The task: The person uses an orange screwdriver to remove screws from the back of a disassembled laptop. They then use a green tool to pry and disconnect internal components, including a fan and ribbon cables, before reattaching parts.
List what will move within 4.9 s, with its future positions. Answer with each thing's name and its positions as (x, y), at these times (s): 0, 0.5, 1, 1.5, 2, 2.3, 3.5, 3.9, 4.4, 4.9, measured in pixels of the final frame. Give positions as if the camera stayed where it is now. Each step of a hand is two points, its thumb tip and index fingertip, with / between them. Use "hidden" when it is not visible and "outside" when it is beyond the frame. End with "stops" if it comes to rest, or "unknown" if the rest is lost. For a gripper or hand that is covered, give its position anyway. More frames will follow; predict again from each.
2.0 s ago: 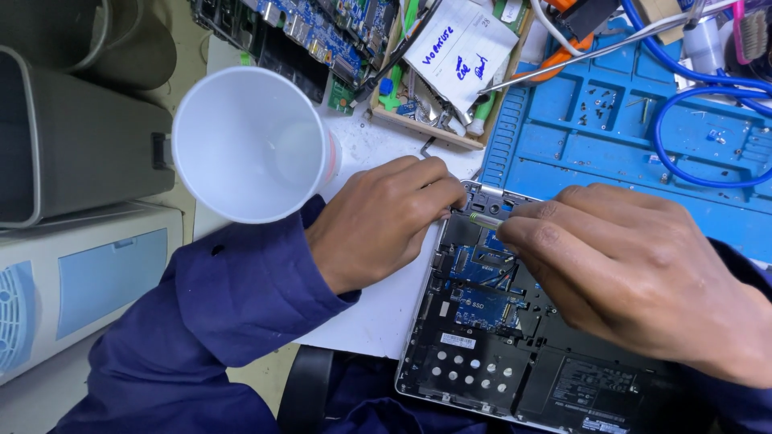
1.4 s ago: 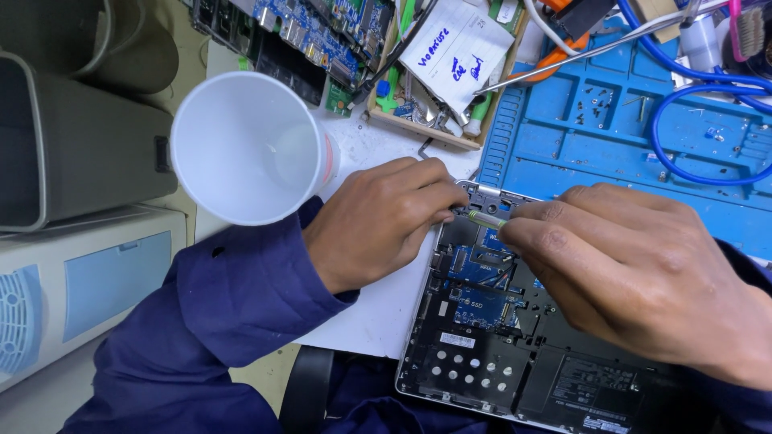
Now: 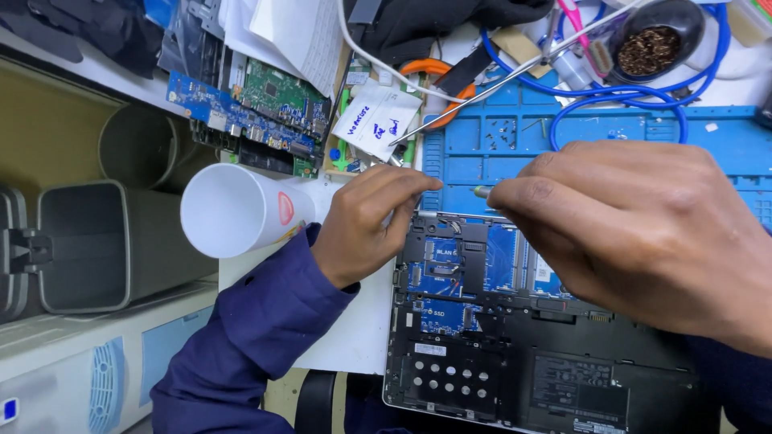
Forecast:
green precision screwdriver: (485, 192) (660, 134) (666, 211) (464, 213) (465, 214) (475, 219) (467, 236) hidden hidden hidden
left hand: (413, 193)/(435, 185) (402, 218)/(418, 206) (399, 223)/(417, 206) (389, 220)/(423, 199) (402, 240)/(442, 207) (415, 235)/(446, 203) (456, 222)/(482, 198) (474, 229)/(466, 217) (462, 216)/(462, 207) (462, 213)/(472, 206)
right hand: (519, 203)/(503, 202) (703, 144)/(685, 102) (666, 228)/(664, 204) (452, 218)/(453, 212) (450, 221)/(448, 215) (463, 228)/(481, 215) (486, 221)/(471, 231) (462, 232)/(510, 227) (497, 222)/(472, 207) (471, 229)/(488, 218)

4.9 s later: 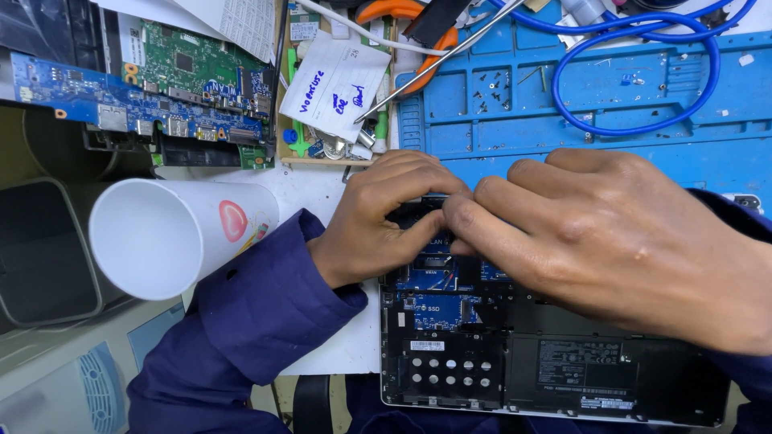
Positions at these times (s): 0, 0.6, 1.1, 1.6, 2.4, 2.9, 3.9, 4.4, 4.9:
green precision screwdriver: hidden (419, 279) (409, 296) (483, 199) (493, 195) (623, 149) (479, 196) (459, 206) (473, 185)
left hand: (453, 206)/(465, 197) (447, 202)/(467, 203) (403, 180)/(447, 185) (394, 166)/(427, 157) (462, 225)/(462, 175) (478, 141)/(479, 132) (379, 191)/(402, 164) (370, 200)/(394, 167) (425, 235)/(400, 204)
right hand: (466, 230)/(486, 215) (522, 235)/(462, 230) (443, 268)/(450, 282) (487, 226)/(471, 213) (499, 221)/(478, 197) (599, 167)/(609, 162) (475, 228)/(464, 196) (463, 230)/(443, 201) (494, 210)/(487, 193)

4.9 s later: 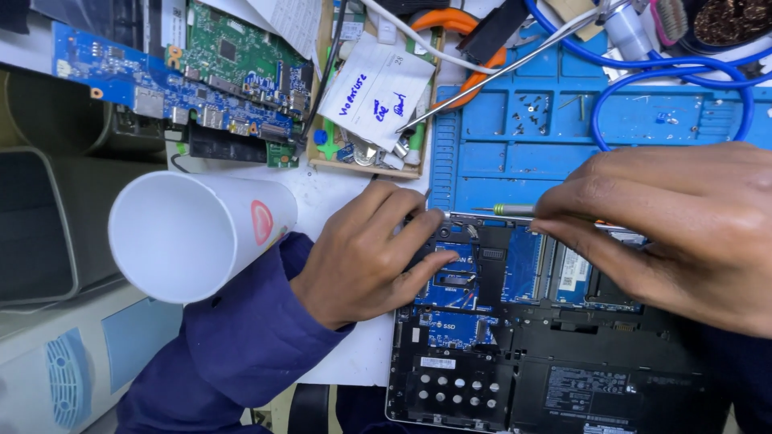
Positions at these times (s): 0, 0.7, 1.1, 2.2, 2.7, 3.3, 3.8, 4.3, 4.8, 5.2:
green precision screwdriver: (525, 211) (538, 184) hidden (596, 346) (572, 353) (567, 353) (575, 320) (628, 344) (632, 346) (640, 344)
left hand: (458, 253)/(435, 219) (452, 247)/(437, 212) (453, 241)/(438, 211) (507, 318)/(508, 304) (492, 293)/(497, 286) (475, 279)/(479, 277) (441, 284)/(420, 321) (443, 268)/(430, 290) (378, 257)/(416, 256) (398, 263)/(425, 261)
right hand: (546, 239)/(538, 220) (554, 201)/(557, 196) unknown

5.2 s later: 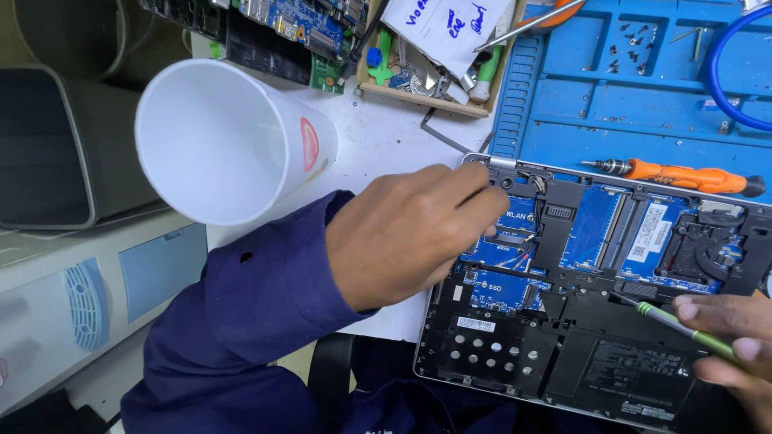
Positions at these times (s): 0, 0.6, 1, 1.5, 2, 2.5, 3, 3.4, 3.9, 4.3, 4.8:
green precision screwdriver: (688, 330) outside outside outside outside outside outside outside outside outside outside
left hand: (445, 215)/(480, 215) (477, 242)/(466, 271) (520, 316)/(502, 294) (704, 315)/(702, 282) (696, 295)/(687, 285) (697, 292)/(687, 281) (715, 297)/(690, 277) (706, 301)/(688, 279) (697, 303)/(679, 284) (699, 308)/(676, 287) (693, 311)/(672, 287)
right hand: (708, 363)/(712, 322) outside outside outside outside outside outside outside outside outside outside

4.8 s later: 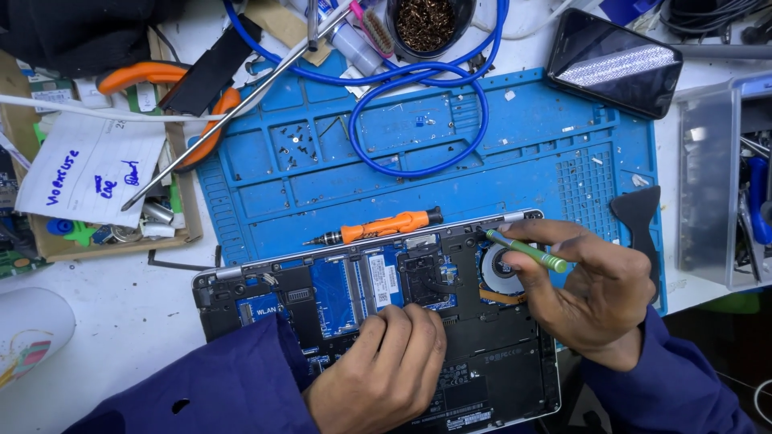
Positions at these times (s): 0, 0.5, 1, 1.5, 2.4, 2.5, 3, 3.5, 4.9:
green precision screwdriver: (526, 250) (510, 277) (530, 249) (503, 224) (506, 236) (516, 234) (519, 235) (524, 237) (594, 232)
left hand: (439, 335)/(426, 316) (468, 351)/(471, 315) (514, 239)/(577, 148) (516, 239)/(539, 224) (502, 229)/(565, 183) (503, 236)/(550, 189) (494, 235)/(555, 165) (498, 233)/(551, 155) (368, 225)/(407, 232)
right hand: (512, 262)/(563, 250) (523, 253)/(492, 259) (526, 228)/(516, 224) (533, 227)/(528, 230) (528, 236)/(524, 242) (518, 245)/(537, 236) (526, 255)/(552, 226) (506, 253)/(503, 220) (593, 231)/(578, 220)

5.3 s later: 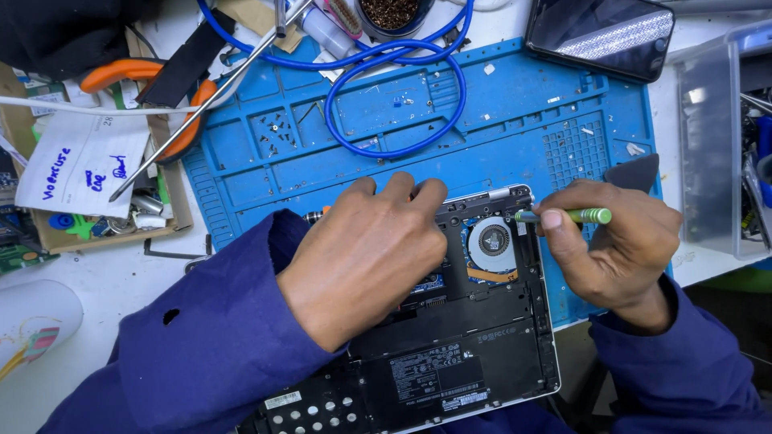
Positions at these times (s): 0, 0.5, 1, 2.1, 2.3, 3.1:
green precision screwdriver: (562, 216) (535, 223) (564, 222) (570, 152) (562, 153) (560, 158)
left hand: (403, 238)/(402, 264) (407, 239)/(407, 262) (389, 222)/(401, 254) (462, 210)/(445, 244) (459, 208)/(447, 241) (460, 202)/(454, 231)
right hand: (552, 208)/(547, 210) (508, 228)/(522, 213) (551, 227)/(549, 213) (548, 149)/(585, 121) (545, 149)/(575, 119) (549, 154)/(563, 114)

